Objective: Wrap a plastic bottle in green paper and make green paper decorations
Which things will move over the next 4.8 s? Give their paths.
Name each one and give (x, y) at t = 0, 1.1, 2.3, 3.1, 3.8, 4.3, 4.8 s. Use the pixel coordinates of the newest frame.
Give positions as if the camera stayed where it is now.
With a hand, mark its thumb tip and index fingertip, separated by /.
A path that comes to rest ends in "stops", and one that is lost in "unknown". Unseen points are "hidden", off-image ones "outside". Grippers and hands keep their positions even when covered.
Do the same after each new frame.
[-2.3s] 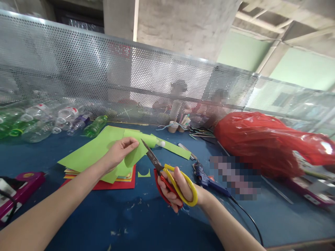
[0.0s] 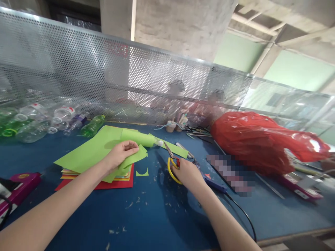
red and yellow scissors: (173, 163) (174, 172) stops
green paper cutout with rounded lobes: (135, 156) (150, 172) (154, 164) (157, 164) (159, 158) (159, 158) (156, 162)
small green paper scrap: (143, 174) (143, 174) (143, 174) (143, 174) (145, 175) (149, 167) (148, 169)
left hand: (141, 149)/(139, 147) (152, 157)/(147, 157) (151, 160)/(149, 158) (148, 156)/(144, 153) (145, 174)/(148, 177) (144, 164)/(145, 168) (145, 167)/(147, 163)
right hand: (171, 165)/(175, 167) (153, 167)/(157, 167) (156, 169)/(156, 160) (159, 160)/(163, 163) (165, 157)/(165, 154) (163, 159)/(159, 153) (161, 164)/(156, 156)

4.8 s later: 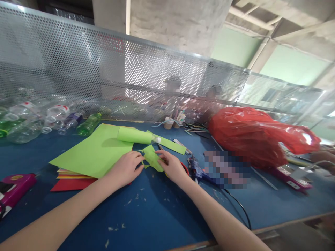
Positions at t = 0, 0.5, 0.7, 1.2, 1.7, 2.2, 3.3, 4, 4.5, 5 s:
red and yellow scissors: (175, 164) (175, 164) (175, 164) (175, 164) (175, 164) (175, 164) (175, 164) (175, 164) (171, 165) (177, 157)
long green paper strip: (170, 144) (170, 144) (170, 144) (170, 144) (170, 144) (164, 142) (147, 152) (142, 161) (137, 154) (136, 152)
left hand: (143, 164)/(145, 160) (145, 165)/(144, 155) (144, 165)/(144, 158) (147, 167)/(148, 166) (142, 162)/(143, 161) (147, 168)/(147, 167) (132, 142)/(132, 144) (138, 153)/(137, 154) (135, 152)/(136, 149) (134, 151)/(135, 149)
right hand: (159, 161)/(154, 153) (162, 162)/(153, 158) (165, 157)/(158, 152) (158, 162)/(151, 157) (160, 157)/(157, 152) (167, 142)/(168, 139) (161, 161)/(161, 159) (164, 150)/(162, 148) (170, 165)/(176, 162) (173, 156)/(178, 158)

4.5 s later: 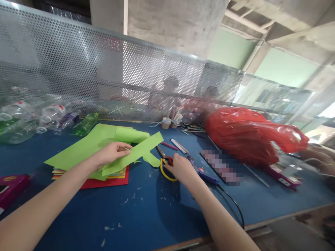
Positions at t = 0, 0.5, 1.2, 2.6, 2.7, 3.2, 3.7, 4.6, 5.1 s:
red and yellow scissors: (167, 164) (173, 156) (163, 163) (165, 164) (165, 164) (165, 168) (166, 172) stops
long green paper strip: (134, 153) (133, 152) (126, 141) (139, 143) (137, 143) (138, 145) (147, 146) (144, 150) (144, 150)
left hand: (132, 151)/(133, 149) (131, 150)/(132, 148) (126, 139)/(125, 136) (136, 150)/(135, 139) (135, 150)/(135, 139) (135, 152)/(136, 141) (145, 158)/(144, 147) (146, 154)/(150, 151) (138, 148)/(141, 147)
right hand: (167, 164)/(172, 161) (170, 155)/(175, 158) (159, 157)/(159, 169) unknown

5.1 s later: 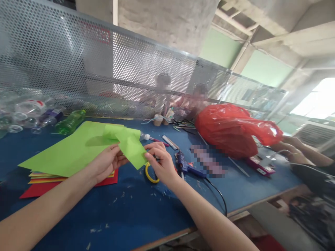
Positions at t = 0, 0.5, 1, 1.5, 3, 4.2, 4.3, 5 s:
long green paper strip: (132, 147) (135, 149) (137, 147) (139, 151) (143, 160) (147, 151) (142, 146) (135, 140)
left hand: (127, 145)/(130, 144) (132, 148)/(136, 148) (134, 147)/(137, 147) (135, 149)/(141, 148) (140, 153)/(145, 158) (149, 169)/(148, 167) (147, 164)/(146, 162) (142, 156)/(143, 154)
right hand: (145, 153)/(147, 161) (144, 152)/(146, 161) (148, 147)/(149, 154) (145, 151)/(147, 156) (144, 151)/(148, 154) (151, 143)/(152, 146) (150, 145)/(146, 146) (141, 152)/(138, 162)

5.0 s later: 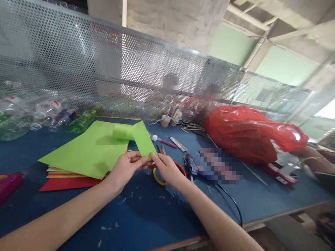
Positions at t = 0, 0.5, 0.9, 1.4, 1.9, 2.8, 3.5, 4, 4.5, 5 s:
long green paper strip: (144, 141) (144, 143) (144, 141) (138, 148) (139, 154) (140, 154) (147, 146) (152, 150) stops
left hand: (152, 158)/(152, 156) (150, 158)/(149, 156) (148, 160)/(148, 157) (137, 140)/(139, 142) (137, 140)/(141, 141) (133, 137)/(138, 139) (134, 142)/(134, 140) (138, 146)/(139, 144) stops
right hand: (150, 154)/(147, 164) (152, 152)/(149, 163) (152, 152)/(151, 163) (149, 158)/(153, 171) (147, 161)/(154, 172) (147, 160)/(149, 167) (162, 145)/(164, 150) (166, 143)/(167, 150) (162, 144)/(162, 151) (162, 145)/(163, 151)

